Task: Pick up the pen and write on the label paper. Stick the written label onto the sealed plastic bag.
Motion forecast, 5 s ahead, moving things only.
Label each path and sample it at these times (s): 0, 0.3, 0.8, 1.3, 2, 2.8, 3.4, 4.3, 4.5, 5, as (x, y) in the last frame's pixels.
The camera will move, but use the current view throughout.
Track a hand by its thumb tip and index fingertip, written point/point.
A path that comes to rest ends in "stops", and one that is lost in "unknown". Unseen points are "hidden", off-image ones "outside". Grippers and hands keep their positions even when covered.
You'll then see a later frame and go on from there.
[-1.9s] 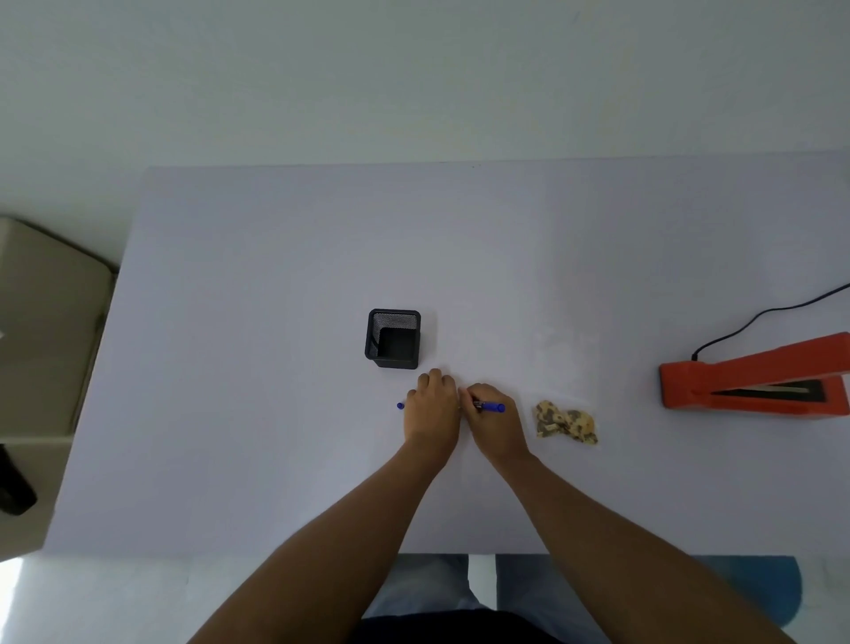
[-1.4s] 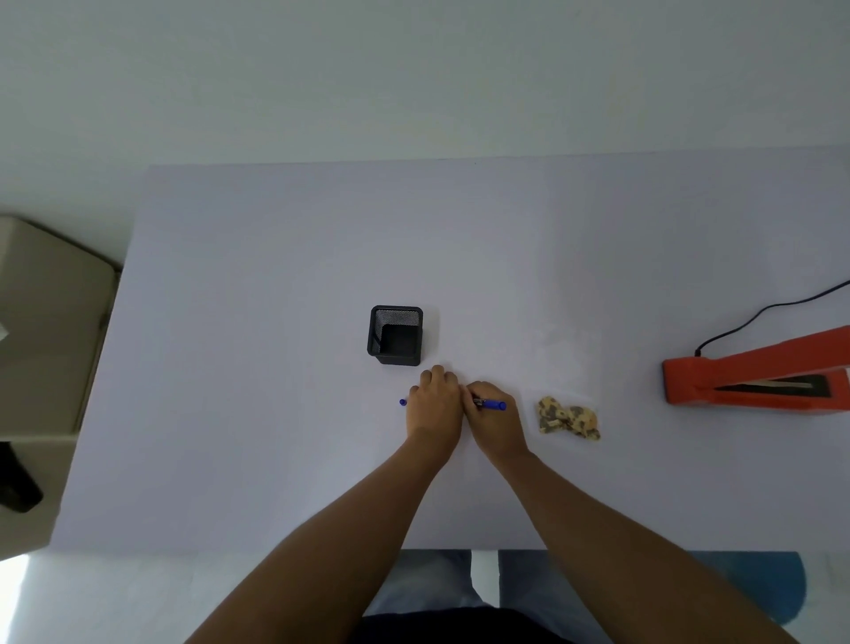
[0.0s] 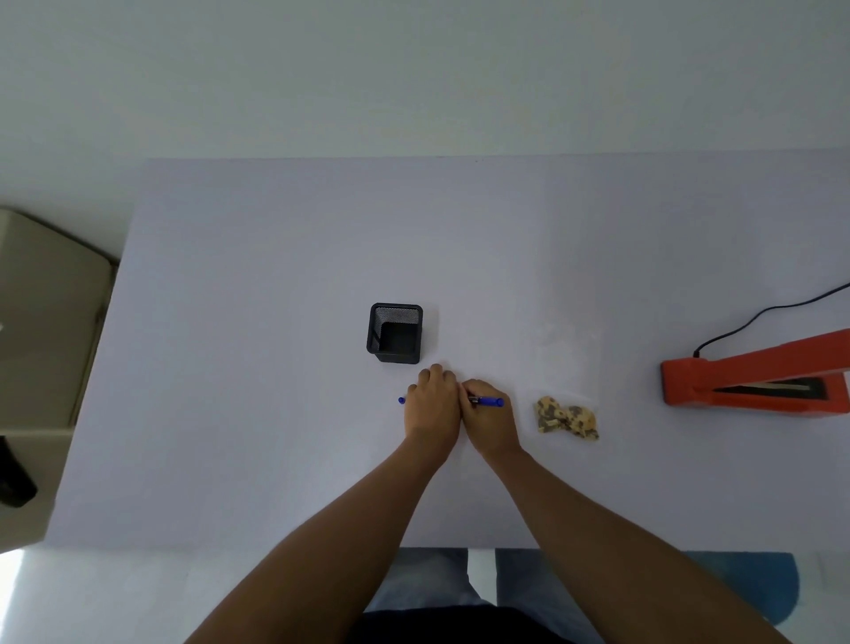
blue marker pen: (485, 401) (487, 399) (475, 397) (478, 366) (502, 363) (427, 298) (385, 335) (382, 250) stops
small blue pen cap: (401, 400) (401, 400) (400, 400) (396, 359) (404, 357) (363, 306) hidden hidden hidden hidden
black mesh pen holder: (394, 332) (394, 332) (394, 332) (394, 332) (394, 332) (394, 332) (394, 332) (393, 263) stops
left hand: (446, 394)/(448, 383) (449, 394)/(450, 386) (408, 393)/(396, 381) (378, 358)/(399, 356) (383, 350)/(408, 354) (347, 292)/(365, 329) (375, 304)/(351, 331) (379, 263)/(380, 262) (380, 264)/(369, 262) (454, 397)/(454, 402)
right hand: (462, 391)/(456, 403) (464, 389)/(459, 401) (448, 379)/(454, 402) (468, 326)/(424, 351) (481, 317)/(439, 350) (416, 284)/(400, 307) (423, 340)/(427, 335) (419, 274)/(407, 274) (424, 277)/(411, 273) (494, 386)/(477, 367)

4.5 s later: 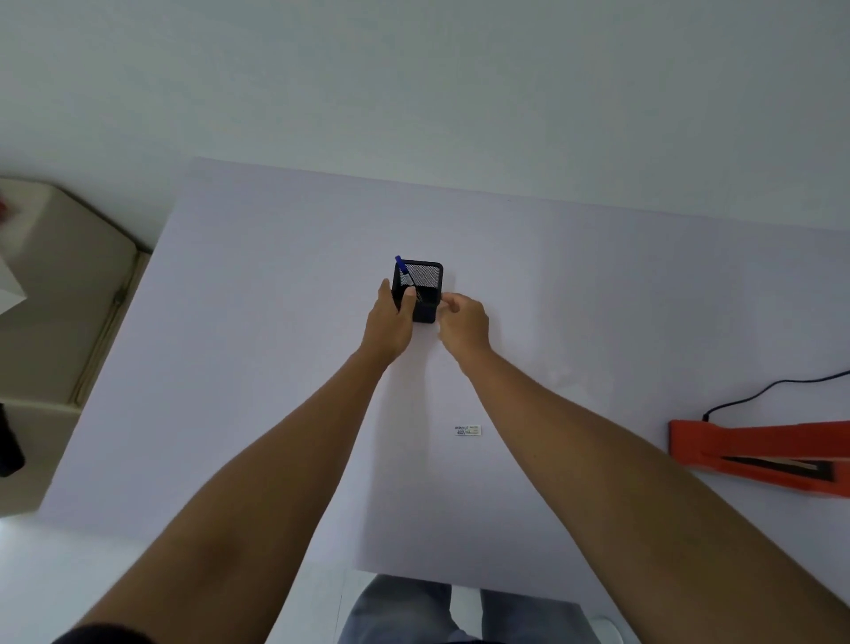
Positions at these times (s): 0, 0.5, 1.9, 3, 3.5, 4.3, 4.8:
small white label sticker: (467, 430) (467, 430) (471, 439) (581, 426) (597, 422) (582, 421) (588, 423)
left hand: (408, 291)/(396, 286) (462, 431)/(461, 435) (452, 431)/(455, 427) (575, 420)/(566, 419) (578, 416)/(578, 420) (566, 415)/(566, 418) (569, 417)/(553, 415)
right hand: (448, 309)/(435, 302) (502, 425)/(488, 403) (488, 456)/(477, 429) (593, 423)/(583, 425) (600, 423)/(596, 429) (581, 420)/(584, 432) (586, 425)/(605, 427)

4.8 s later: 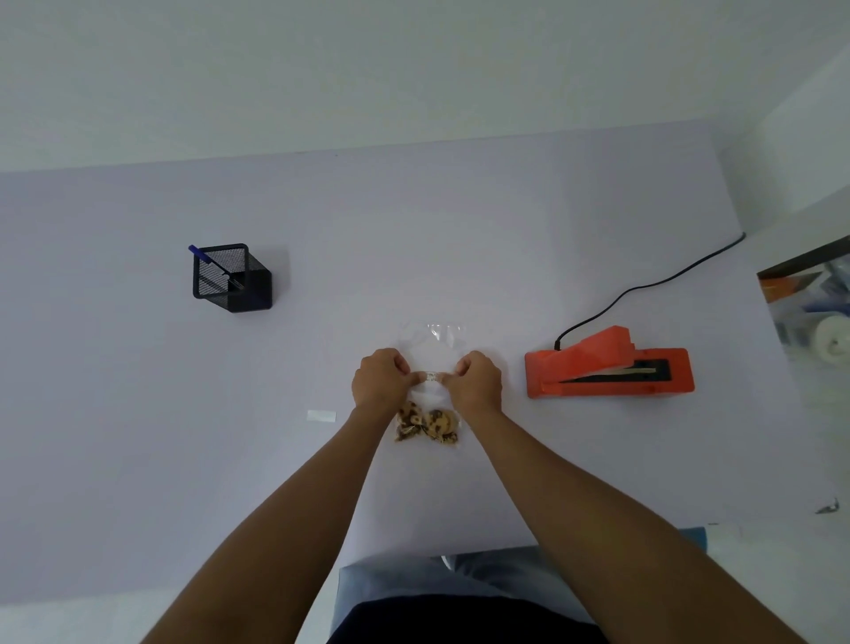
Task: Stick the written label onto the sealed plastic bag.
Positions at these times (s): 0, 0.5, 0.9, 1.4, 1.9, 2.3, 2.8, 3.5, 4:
small white label sticker: (432, 377) (429, 376) (433, 372) (432, 376) (424, 369) (403, 268) (388, 251) (394, 251) (394, 251)
clear plastic bag of cookies: (428, 422) (428, 422) (428, 422) (428, 422) (431, 413) (403, 305) (390, 285) stops
left hand: (423, 374)/(404, 375) (423, 372)/(407, 374) (429, 365)/(406, 372) (410, 368)/(406, 374) (406, 400)/(388, 389) (384, 300)/(363, 286) (376, 286)/(352, 277) (544, 362)/(526, 366) (573, 337)/(546, 357)
right hand: (444, 377)/(458, 375) (440, 370)/(457, 371) (443, 370)/(459, 372) (452, 370)/(458, 368) (450, 408)/(456, 394) (427, 309)/(431, 292) (415, 287)/(424, 273) (612, 446)/(604, 424) (658, 409)/(680, 365)

